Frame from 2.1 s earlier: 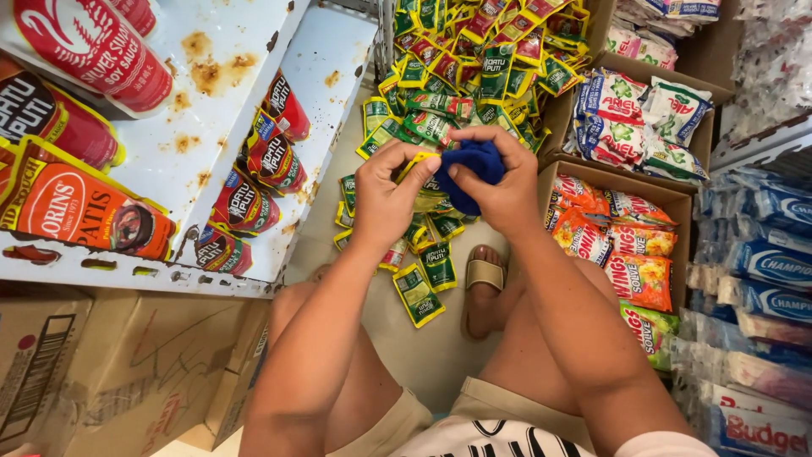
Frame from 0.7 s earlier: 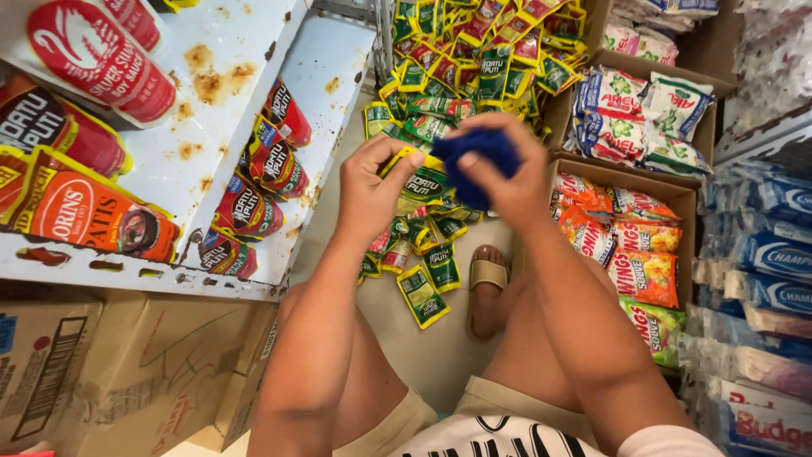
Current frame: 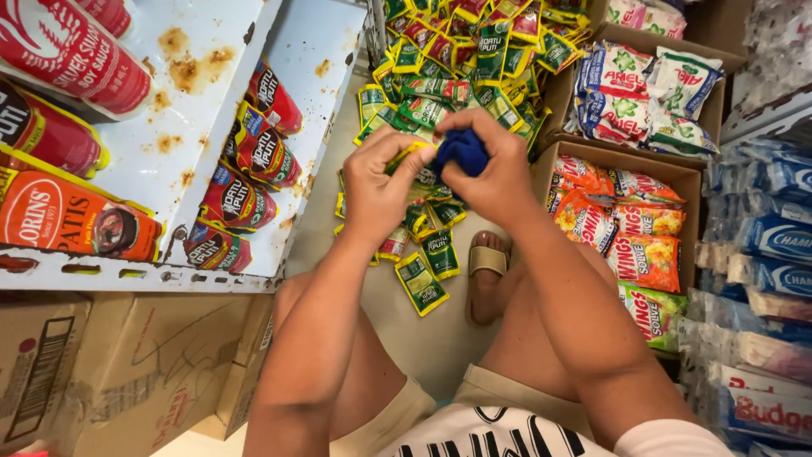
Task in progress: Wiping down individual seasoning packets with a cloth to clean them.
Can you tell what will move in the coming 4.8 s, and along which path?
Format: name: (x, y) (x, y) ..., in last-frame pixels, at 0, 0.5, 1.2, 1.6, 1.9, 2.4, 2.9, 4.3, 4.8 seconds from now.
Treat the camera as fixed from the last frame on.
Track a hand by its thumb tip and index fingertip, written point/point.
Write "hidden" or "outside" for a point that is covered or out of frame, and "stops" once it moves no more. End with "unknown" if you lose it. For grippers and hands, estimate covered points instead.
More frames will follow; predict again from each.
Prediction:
green and yellow Datu Puti pouch: (422, 175) (391, 146) (367, 162) (398, 142) (419, 121) (389, 112) (424, 130) (417, 122) (397, 114)
dark blue cloth: (461, 154) (488, 145) (428, 183) (457, 168) (470, 156) (436, 169) (470, 155) (447, 173) (433, 183)
left hand: (429, 148)/(430, 153) (358, 115)/(363, 121) (315, 107)/(321, 117) (329, 106)/(352, 92) (452, 141)/(406, 107) (412, 129)/(383, 101) (441, 149)/(419, 115) (430, 143)/(409, 109) (410, 133)/(390, 103)
right hand: (443, 164)/(437, 132) (475, 141)/(476, 112) (394, 195)/(402, 152) (417, 157)/(436, 135) (442, 138)/(459, 121) (423, 156)/(433, 115) (451, 137)/(474, 103) (431, 156)/(445, 125) (408, 171)/(429, 135)

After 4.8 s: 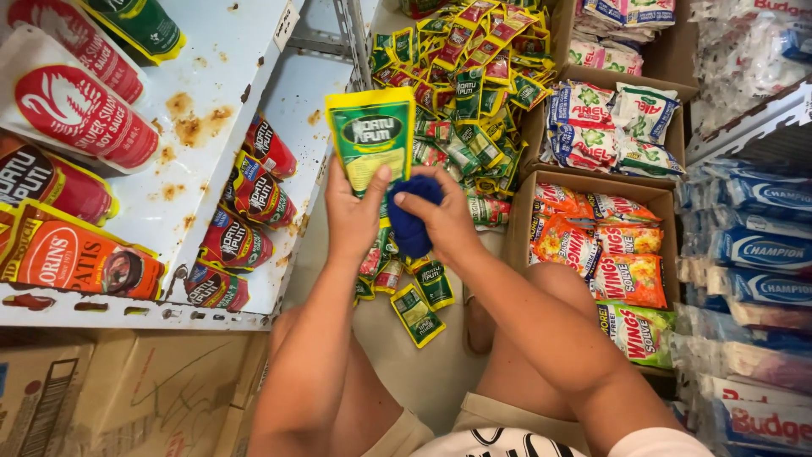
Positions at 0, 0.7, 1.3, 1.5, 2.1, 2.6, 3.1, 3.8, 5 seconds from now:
green and yellow Datu Puti pouch: (374, 152) (356, 145) (376, 152) (352, 146) (357, 145) (364, 152) (374, 152) (377, 138) (388, 168)
dark blue cloth: (412, 212) (402, 218) (415, 209) (404, 225) (446, 172) (405, 209) (420, 192) (434, 194) (404, 226)
left hand: (387, 168)/(368, 143) (374, 164)/(354, 145) (387, 170)/(368, 148) (371, 161)/(350, 145) (375, 161)/(353, 140) (379, 166)/(360, 145) (383, 166)/(367, 146) (358, 198)/(355, 135) (383, 184)/(371, 155)
right hand: (388, 202)/(406, 169) (375, 211)/(392, 172) (387, 200)/(407, 168) (374, 214)/(390, 179) (429, 156)/(444, 128) (380, 200)/(398, 163) (395, 181)/(415, 147) (414, 172)/(416, 147) (391, 202)/(399, 192)

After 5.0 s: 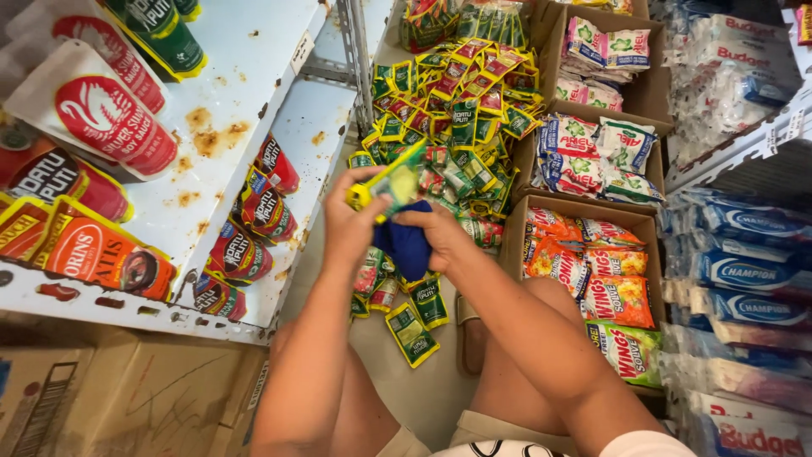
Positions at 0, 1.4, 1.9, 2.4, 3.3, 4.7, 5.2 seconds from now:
green and yellow Datu Puti pouch: (393, 185) (386, 203) (379, 201) (392, 208) (362, 205) (388, 208) (388, 212)
dark blue cloth: (406, 241) (419, 213) (418, 214) (426, 213) (420, 234) (416, 217) (419, 222)
left hand: (388, 200)/(378, 173) (399, 187)/(386, 164) (379, 177)/(374, 157) (399, 187)/(398, 173) (340, 198)/(335, 123) (400, 226)/(408, 200) (405, 226)/(414, 204)
right hand: (395, 218)/(402, 209) (404, 200)/(407, 190) (401, 211)/(405, 193) (412, 197)/(409, 168) (400, 226)/(402, 216) (402, 218)/(402, 204) (401, 225)/(400, 201)

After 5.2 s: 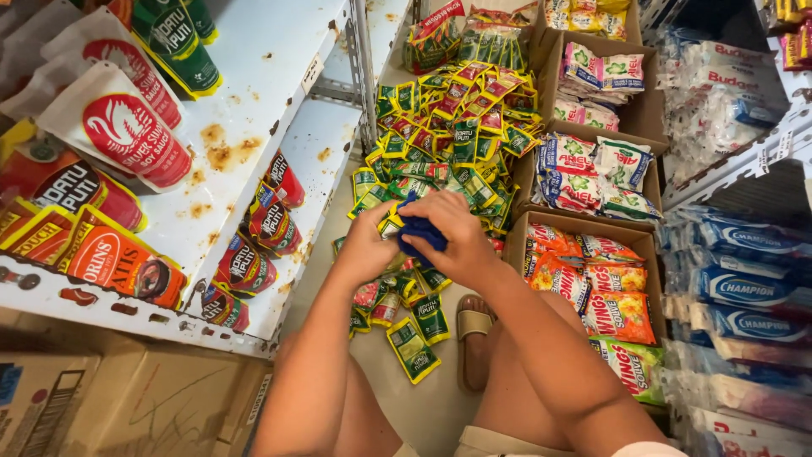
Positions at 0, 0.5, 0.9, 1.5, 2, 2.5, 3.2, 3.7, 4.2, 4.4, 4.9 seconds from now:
green and yellow Datu Puti pouch: (390, 225) (399, 230) (405, 229) (393, 252) (390, 259) (392, 256) (396, 244) (388, 234) (389, 239) (389, 241) (409, 250)
dark blue cloth: (420, 234) (440, 235) (475, 196) (431, 262) (419, 255) (424, 260) (431, 238) (421, 256) (425, 258) (428, 252) (463, 211)
left hand: (406, 239)/(415, 217) (416, 248)/(423, 220) (410, 249)/(419, 220) (400, 273)/(404, 252) (393, 286)/(399, 258) (395, 280)/(399, 259) (405, 273)/(410, 249) (396, 253)/(394, 232) (401, 264)/(403, 244) (399, 265)/(402, 242) (412, 272)/(410, 241)
right hand: (403, 236)/(401, 213) (421, 234)/(426, 221) (480, 173)/(461, 159) (415, 250)/(410, 240) (413, 256)/(406, 244) (413, 253)/(409, 241) (422, 220)/(421, 214) (406, 248)/(400, 231) (410, 243)/(404, 235) (408, 246)/(409, 236) (454, 187)/(448, 176)

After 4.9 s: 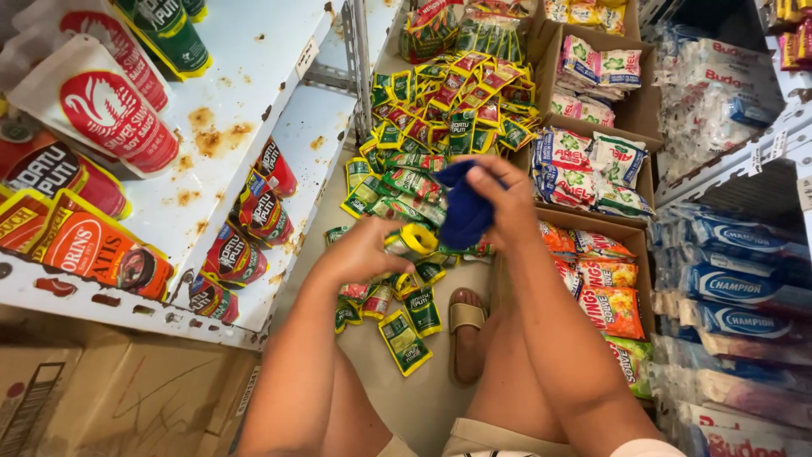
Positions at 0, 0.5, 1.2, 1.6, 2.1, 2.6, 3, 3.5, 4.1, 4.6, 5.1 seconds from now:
green and yellow Datu Puti pouch: (409, 242) (403, 258) (398, 257) (399, 256) (400, 256) (391, 238) (388, 225) (394, 213) (388, 220) (385, 221) (391, 236)
dark blue cloth: (466, 204) (433, 249) (435, 261) (433, 259) (436, 256) (428, 252) (431, 249) (439, 229) (423, 243) (419, 232) (436, 236)
left hand: (411, 265)/(409, 234) (403, 281)/(404, 266) (396, 282)/(401, 264) (398, 281)/(401, 262) (399, 281)/(404, 259) (400, 263)/(402, 246) (398, 249)/(400, 228) (411, 231)/(405, 207) (395, 236)/(402, 210) (396, 239)/(397, 215) (406, 245)/(409, 219)
right hand: (457, 179)/(451, 168) (431, 245)/(412, 221) (418, 259)/(412, 243) (414, 259)/(412, 246) (411, 255)/(413, 244) (408, 246)/(414, 232) (406, 247)/(406, 227) (423, 212)/(431, 192) (402, 238)/(401, 214) (405, 235)/(404, 221) (414, 227)/(420, 214)

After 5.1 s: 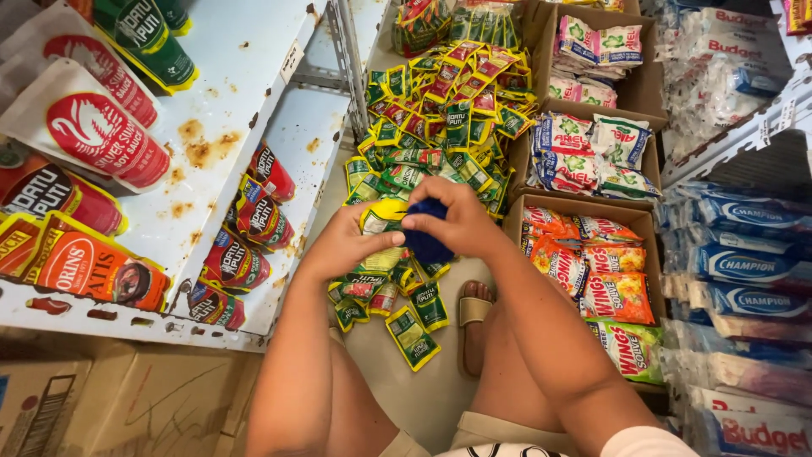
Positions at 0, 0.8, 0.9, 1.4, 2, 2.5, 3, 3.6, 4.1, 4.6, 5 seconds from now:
green and yellow Datu Puti pouch: (383, 234) (359, 193) (359, 192) (362, 177) (365, 189) (385, 212) (397, 194) (382, 199) (380, 197) (394, 215) (372, 196)
dark blue cloth: (428, 231) (454, 180) (454, 176) (410, 191) (427, 186) (400, 202) (384, 221) (381, 212) (481, 147) (405, 170) (371, 217)
left hand: (399, 242)/(401, 215) (308, 179)/(333, 167) (307, 178)/(333, 164) (330, 169)/(346, 153) (315, 166)/(360, 151) (358, 172)/(402, 163) (359, 175)/(398, 169) (332, 170)/(390, 162) (311, 176)/(375, 161) (325, 182)/(384, 163) (301, 182)/(363, 150)
right hand: (405, 223)/(411, 211) (468, 143)/(466, 162) (473, 140)/(464, 155) (423, 173)/(412, 178) (406, 205)/(435, 148) (388, 226)/(388, 183) (378, 229)/(371, 203) (373, 231)/(371, 197) (524, 119)/(496, 134) (396, 184)/(396, 146) (364, 226)/(355, 204)

